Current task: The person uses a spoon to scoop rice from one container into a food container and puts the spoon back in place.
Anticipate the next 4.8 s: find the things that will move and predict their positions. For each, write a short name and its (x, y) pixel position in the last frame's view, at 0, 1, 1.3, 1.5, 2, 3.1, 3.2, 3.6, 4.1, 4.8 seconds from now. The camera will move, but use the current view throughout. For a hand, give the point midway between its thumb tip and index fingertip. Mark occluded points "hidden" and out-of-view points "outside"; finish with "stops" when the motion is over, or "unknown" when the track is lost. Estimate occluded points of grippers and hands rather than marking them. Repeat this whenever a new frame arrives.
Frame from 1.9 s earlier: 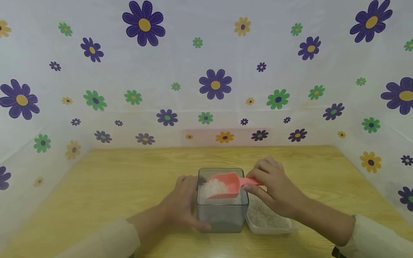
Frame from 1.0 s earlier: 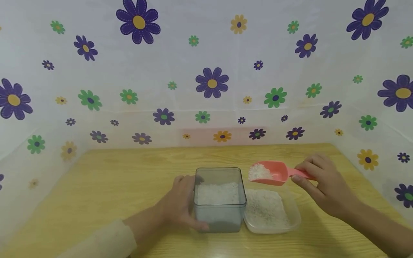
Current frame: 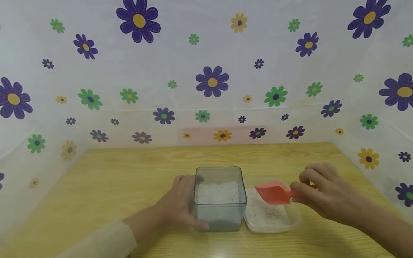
pink plastic scoop: (279, 194) (233, 180) (232, 185) (228, 188) (222, 190) (227, 183) (230, 179) (242, 171) (273, 172) (297, 197)
right hand: (282, 192) (234, 175) (229, 177) (224, 181) (221, 186) (232, 177) (235, 175) (248, 169) (277, 170) (297, 193)

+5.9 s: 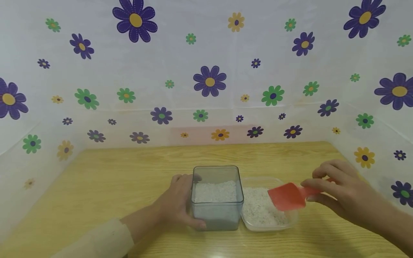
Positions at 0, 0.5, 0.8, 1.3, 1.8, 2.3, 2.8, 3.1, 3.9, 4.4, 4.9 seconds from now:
pink plastic scoop: (292, 196) (273, 162) (239, 175) (216, 193) (213, 193) (213, 193) (216, 186) (218, 185) (247, 168) (282, 170) (303, 186)
right hand: (294, 190) (278, 160) (242, 168) (213, 190) (210, 191) (211, 189) (215, 184) (218, 183) (248, 169) (280, 173) (299, 187)

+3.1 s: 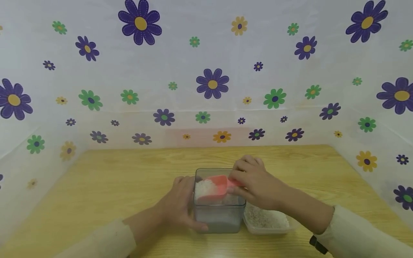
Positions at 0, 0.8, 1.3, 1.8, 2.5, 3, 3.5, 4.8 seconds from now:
pink plastic scoop: (220, 187) (249, 170) (285, 172) (305, 189) (311, 197) (306, 191) (274, 167) (227, 200)
right hand: (221, 185) (251, 171) (283, 175) (301, 190) (306, 198) (303, 191) (274, 170) (223, 197)

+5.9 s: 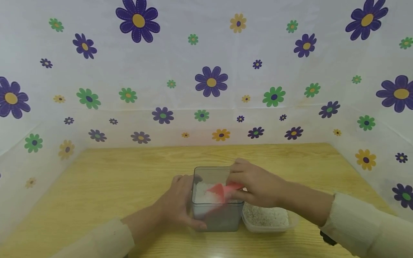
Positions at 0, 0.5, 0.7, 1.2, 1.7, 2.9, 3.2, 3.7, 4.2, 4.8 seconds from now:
pink plastic scoop: (221, 192) (226, 190) (227, 185) (247, 168) (278, 173) (290, 183) (281, 172) (235, 179) (212, 192) (216, 190)
right hand: (219, 190) (226, 186) (230, 182) (250, 168) (276, 174) (287, 184) (279, 174) (235, 176) (211, 188) (217, 186)

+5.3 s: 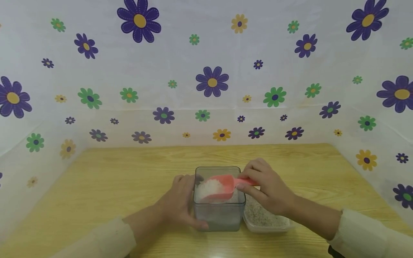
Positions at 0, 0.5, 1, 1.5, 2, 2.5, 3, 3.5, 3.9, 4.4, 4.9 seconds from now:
pink plastic scoop: (225, 187) (245, 171) (285, 172) (304, 185) (306, 187) (290, 197) (292, 200) (287, 184) (259, 168) (228, 189) (221, 194)
right hand: (230, 181) (249, 170) (286, 173) (301, 186) (303, 189) (287, 196) (290, 199) (287, 184) (261, 168) (226, 183) (220, 194)

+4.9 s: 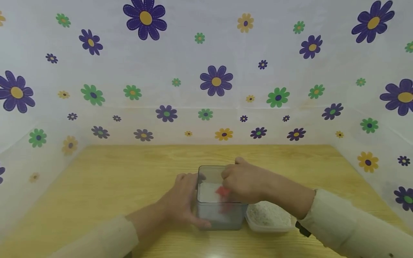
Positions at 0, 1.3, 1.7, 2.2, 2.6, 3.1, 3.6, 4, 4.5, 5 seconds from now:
pink plastic scoop: (223, 193) (220, 191) (220, 189) (220, 189) (222, 187) (227, 184) (240, 172) (261, 170) (281, 178) (278, 190)
right hand: (223, 193) (219, 189) (220, 187) (218, 186) (222, 183) (228, 179) (243, 170) (263, 169) (279, 178) (276, 187)

